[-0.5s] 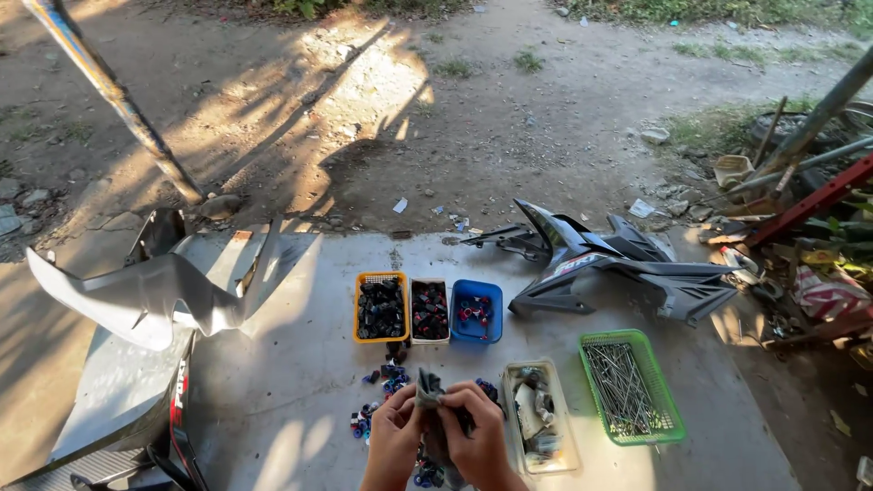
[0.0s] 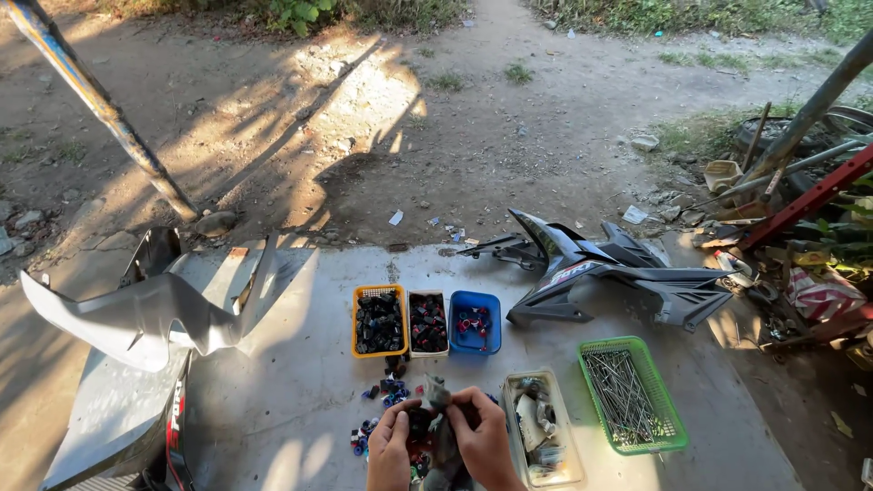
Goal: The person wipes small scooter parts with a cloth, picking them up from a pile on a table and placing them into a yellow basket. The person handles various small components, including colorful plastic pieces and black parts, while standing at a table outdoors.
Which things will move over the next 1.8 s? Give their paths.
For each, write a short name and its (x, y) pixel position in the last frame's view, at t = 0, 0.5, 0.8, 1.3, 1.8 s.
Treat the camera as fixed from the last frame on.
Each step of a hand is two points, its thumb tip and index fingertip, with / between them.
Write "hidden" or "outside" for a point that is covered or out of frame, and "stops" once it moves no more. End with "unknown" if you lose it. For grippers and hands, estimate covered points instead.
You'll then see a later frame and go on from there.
grey wiping cloth: (438, 427) (429, 436) (431, 428) (419, 428) (419, 428)
left hand: (401, 408)/(419, 400) (416, 400)/(417, 416) (408, 396)/(418, 423) (396, 396)/(417, 410) (399, 403)/(412, 408)
right hand: (446, 409)/(446, 405) (431, 409)/(435, 412) (428, 427)/(433, 427) (421, 425)/(422, 425) (427, 430)/(429, 428)

